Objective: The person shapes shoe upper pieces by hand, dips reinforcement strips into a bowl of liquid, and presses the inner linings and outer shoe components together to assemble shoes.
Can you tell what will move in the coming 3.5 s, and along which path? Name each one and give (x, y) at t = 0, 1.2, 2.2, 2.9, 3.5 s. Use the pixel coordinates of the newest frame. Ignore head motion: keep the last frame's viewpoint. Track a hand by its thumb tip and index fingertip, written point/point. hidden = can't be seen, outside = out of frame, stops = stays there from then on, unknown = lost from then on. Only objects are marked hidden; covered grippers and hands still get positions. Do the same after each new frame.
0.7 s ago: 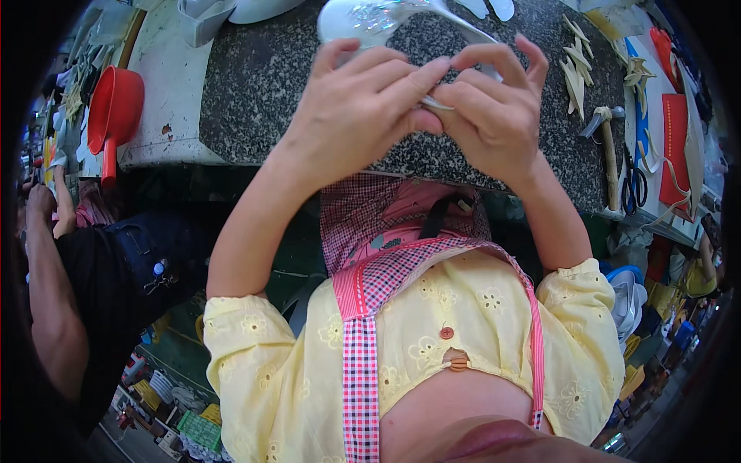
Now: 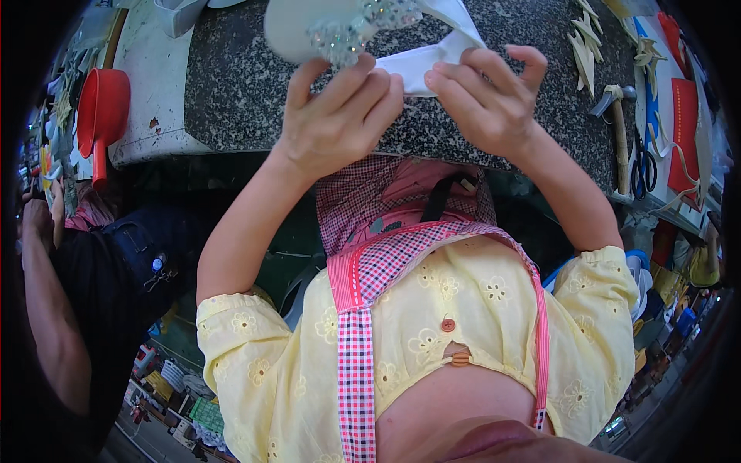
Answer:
white shoe upper with rhinestones: (376, 35) (376, 54) (456, 56) (480, 49) (508, 55)
left hand: (385, 97)/(399, 82) (357, 104)/(379, 87) (415, 101)/(433, 84) (432, 124)/(448, 111) (423, 119)/(447, 113)
right hand: (442, 91)/(441, 85) (447, 96)/(427, 72) (490, 76)/(468, 61) (481, 100)/(489, 94) (512, 92)/(495, 99)

